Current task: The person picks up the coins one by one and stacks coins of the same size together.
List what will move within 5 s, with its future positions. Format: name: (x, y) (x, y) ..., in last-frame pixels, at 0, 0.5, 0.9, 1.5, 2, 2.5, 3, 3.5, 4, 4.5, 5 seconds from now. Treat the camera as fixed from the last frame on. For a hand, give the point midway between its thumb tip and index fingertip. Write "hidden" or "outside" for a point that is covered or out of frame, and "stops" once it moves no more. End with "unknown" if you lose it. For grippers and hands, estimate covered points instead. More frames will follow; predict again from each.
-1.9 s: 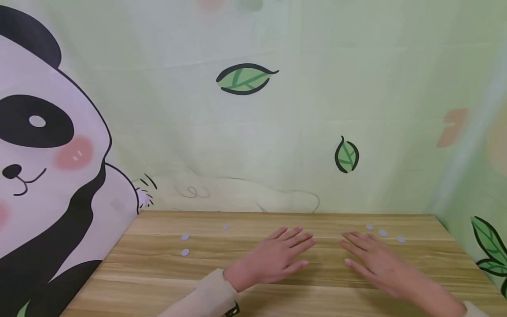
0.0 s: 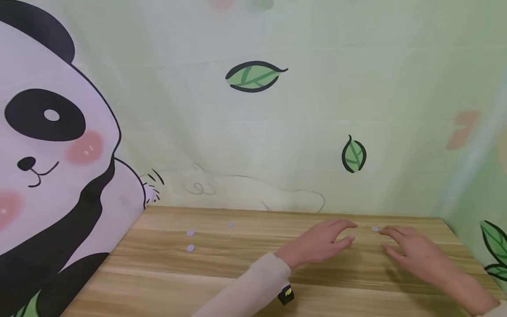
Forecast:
large silver coin: (389, 235) (389, 235) (389, 235) (389, 235) (389, 235) (389, 235) (389, 236) (387, 236) (386, 238) (386, 239) (380, 241)
left hand: (345, 225) (352, 224) (353, 221) (363, 220) (365, 228) (370, 233) (372, 231) (370, 231) (371, 232) (371, 234) (366, 236)
right hand: (365, 234) (370, 231) (378, 229) (383, 226) (379, 224) (379, 225) (378, 230) (375, 231) (375, 234) (374, 234) (369, 236)

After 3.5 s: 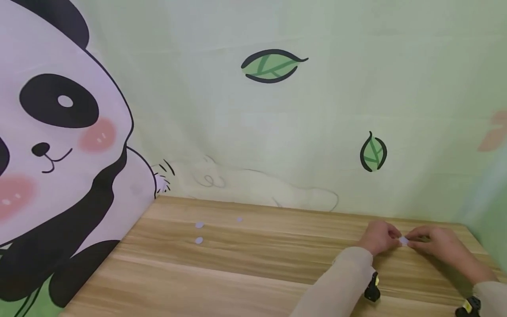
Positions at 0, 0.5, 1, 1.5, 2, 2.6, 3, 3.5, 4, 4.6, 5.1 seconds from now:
large silver coin: (404, 240) (404, 242) (403, 243) (396, 245) (393, 247) (388, 249) (385, 250) (379, 250) (373, 251) (364, 251) (353, 251)
left hand: (386, 234) (387, 235) (386, 237) (381, 239) (377, 239) (372, 240) (370, 240) (364, 241) (358, 241) (350, 242) (341, 241)
right hand: (391, 234) (391, 237) (390, 237) (384, 239) (380, 240) (376, 241) (374, 241) (367, 242) (361, 243) (352, 243) (342, 243)

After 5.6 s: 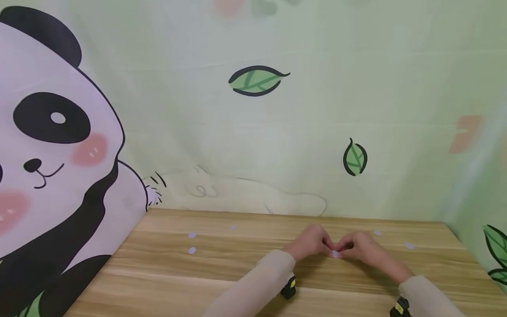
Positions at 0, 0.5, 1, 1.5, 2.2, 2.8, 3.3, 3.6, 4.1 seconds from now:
large silver coin: (335, 254) (331, 255) (322, 255) (311, 256) (298, 255) (293, 254) (288, 254) stops
left hand: (326, 245) (322, 246) (313, 246) (302, 247) (291, 247) (286, 246) stops
right hand: (325, 246) (322, 246) (313, 246) (303, 247) (292, 246) (288, 246) (285, 247) stops

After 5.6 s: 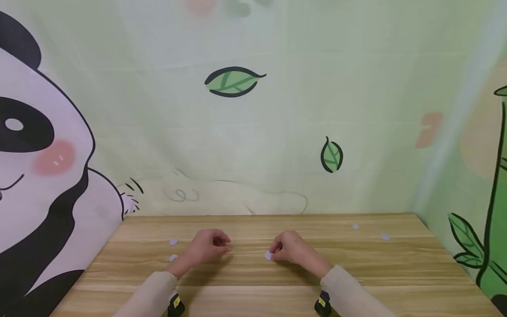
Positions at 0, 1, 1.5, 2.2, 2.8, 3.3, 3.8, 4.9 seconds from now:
left hand: (229, 239) (205, 234) (201, 233) (192, 230) (179, 230) (175, 233) (176, 236) (178, 236)

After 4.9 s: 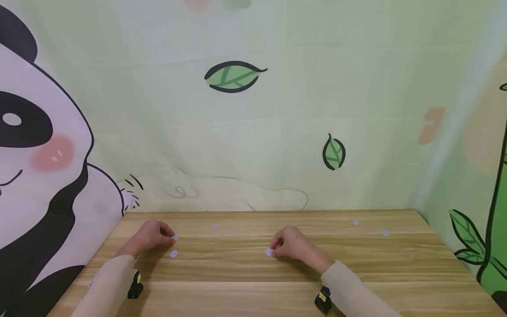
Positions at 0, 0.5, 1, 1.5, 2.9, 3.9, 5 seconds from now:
large silver coin: (175, 238) (176, 238) (177, 238) (182, 238) (196, 237) (216, 236) (240, 239)
left hand: (178, 233) (179, 234) (181, 234) (185, 234) (199, 233) (217, 232) (238, 235)

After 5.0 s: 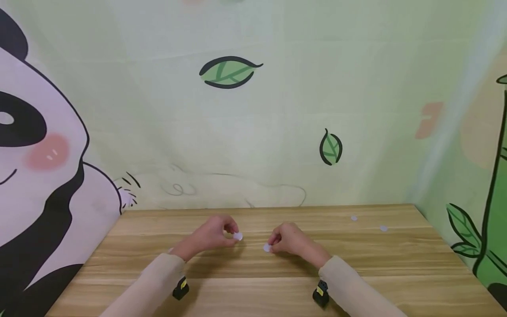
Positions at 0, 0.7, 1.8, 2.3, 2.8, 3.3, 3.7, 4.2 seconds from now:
large silver coin: (238, 236) (249, 238) (257, 244) (260, 246) (263, 248) stops
left hand: (236, 231) (246, 233) (254, 239) (255, 240) (259, 242) stops

